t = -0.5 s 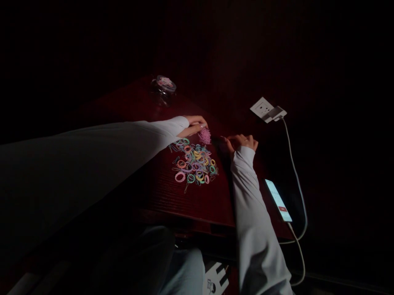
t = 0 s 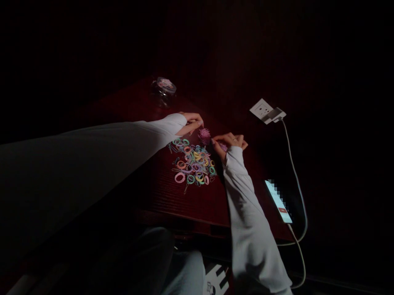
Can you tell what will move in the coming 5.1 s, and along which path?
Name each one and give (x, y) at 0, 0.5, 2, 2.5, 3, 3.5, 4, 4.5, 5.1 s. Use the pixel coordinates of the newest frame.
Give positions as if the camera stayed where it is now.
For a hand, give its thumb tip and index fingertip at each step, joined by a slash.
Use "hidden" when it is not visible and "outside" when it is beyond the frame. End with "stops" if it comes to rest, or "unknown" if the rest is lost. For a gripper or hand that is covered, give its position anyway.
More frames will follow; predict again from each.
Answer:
small pink rubber band: hidden hidden hidden hidden hidden (197, 144) (207, 137) (204, 138) (202, 140)
left hand: (201, 123)/(201, 129) (201, 125)/(199, 129) (200, 132)/(197, 138) (196, 134)/(192, 138) (192, 134)/(190, 136) (192, 134)/(190, 135) (195, 134)/(192, 137) (204, 138)/(200, 140) (202, 139)/(194, 142)
right hand: (211, 138)/(211, 140) (195, 144)/(195, 146) (197, 135)/(197, 141) (202, 136)/(200, 140) (191, 144)/(192, 144) (194, 141)/(195, 144) (204, 134)/(205, 140) (200, 135)/(203, 140) (196, 139)/(200, 145)

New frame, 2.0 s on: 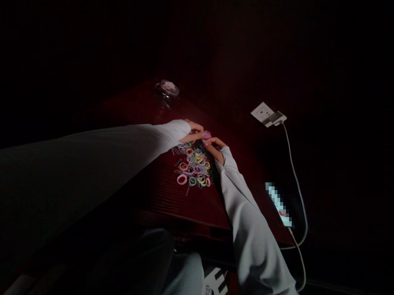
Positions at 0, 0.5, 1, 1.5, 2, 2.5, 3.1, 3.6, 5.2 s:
small pink rubber band: hidden hidden hidden (200, 146) (210, 140) (207, 141) (205, 143) (209, 141) hidden
left hand: (203, 135)/(200, 141) (199, 137)/(195, 140) (194, 137)/(193, 138) (195, 137)/(193, 138) (198, 136)/(195, 139) (206, 141)/(203, 143) (204, 142)/(197, 145) (203, 136)/(197, 140) (200, 127)/(188, 137)
right hand: (200, 138)/(200, 143) (205, 139)/(202, 142) (193, 146)/(194, 146) (196, 143)/(198, 147) (207, 138)/(207, 142) (204, 139)/(206, 143) (200, 142)/(203, 147) (208, 139)/(211, 144) (215, 140)/(209, 156)

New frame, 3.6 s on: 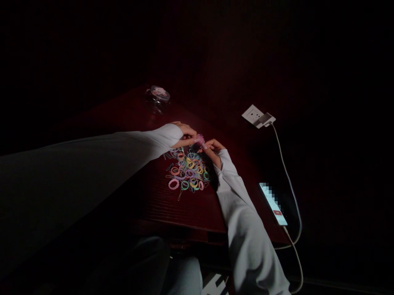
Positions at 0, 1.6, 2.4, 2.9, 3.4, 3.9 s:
left hand: (196, 140)/(189, 144) (193, 131)/(180, 141) (194, 139)/(184, 146) (190, 141)/(184, 144) (193, 143)/(189, 145) (194, 157)/(194, 158)
right hand: (200, 143)/(204, 148) (207, 144)/(203, 159) (185, 153)/(187, 155) (218, 145)/(220, 151) (210, 142)/(205, 154) (208, 142)/(201, 156)

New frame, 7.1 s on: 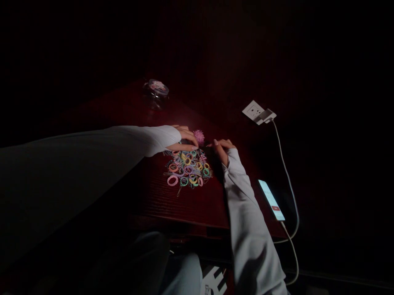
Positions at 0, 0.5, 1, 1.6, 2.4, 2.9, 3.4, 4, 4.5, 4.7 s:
small purple rubber band: hidden hidden hidden (198, 148) (207, 141) (222, 145) hidden hidden hidden hidden
left hand: (193, 148)/(198, 149) (194, 152)/(192, 155) (196, 147)/(193, 153) (196, 147)/(194, 148) (195, 142)/(193, 144) (193, 138)/(191, 140) (192, 132)/(187, 136) (194, 134)/(189, 139) (197, 126)/(187, 140) (197, 126)/(187, 140)
right hand: (212, 139)/(208, 148) (197, 152)/(198, 152) (198, 154)/(198, 153) (194, 150)/(196, 150) (208, 141)/(208, 145) (219, 140)/(221, 147) (200, 144)/(200, 152) (202, 146)/(201, 147) (190, 155)/(200, 160) (184, 162)/(201, 165)

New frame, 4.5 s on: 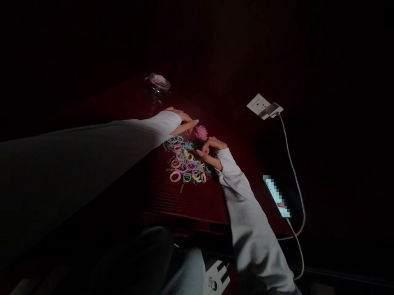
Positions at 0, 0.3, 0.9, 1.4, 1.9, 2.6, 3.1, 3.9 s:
left hand: (198, 121)/(189, 136) (199, 121)/(189, 136) (197, 125)/(188, 137) (196, 126)/(189, 137) (196, 127)/(189, 137) (196, 128)/(188, 137) (195, 128)/(187, 137) (201, 138)/(186, 146)
right hand: (192, 151)/(202, 156) (185, 158)/(203, 161) (201, 141)/(209, 153) (229, 132)/(229, 146) (227, 135)/(230, 148) (182, 157)/(180, 155) (181, 156)/(183, 156) (194, 145)/(198, 146)

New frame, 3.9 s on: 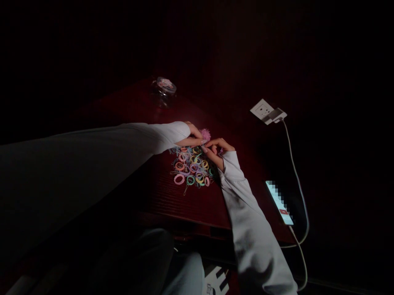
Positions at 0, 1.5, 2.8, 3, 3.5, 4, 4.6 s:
small purple rubber band: (203, 145) (202, 146) (227, 148) hidden hidden hidden hidden
left hand: (205, 142)/(191, 149) (207, 143)/(192, 152) (204, 138)/(194, 148) (204, 137)/(193, 148) (198, 139)/(189, 141) stops
right hand: (199, 148)/(202, 149) (196, 147)/(198, 147) (226, 143)/(229, 152) (228, 141)/(231, 153) (191, 157)/(189, 158) (189, 155)/(189, 156) (186, 157)/(189, 157)

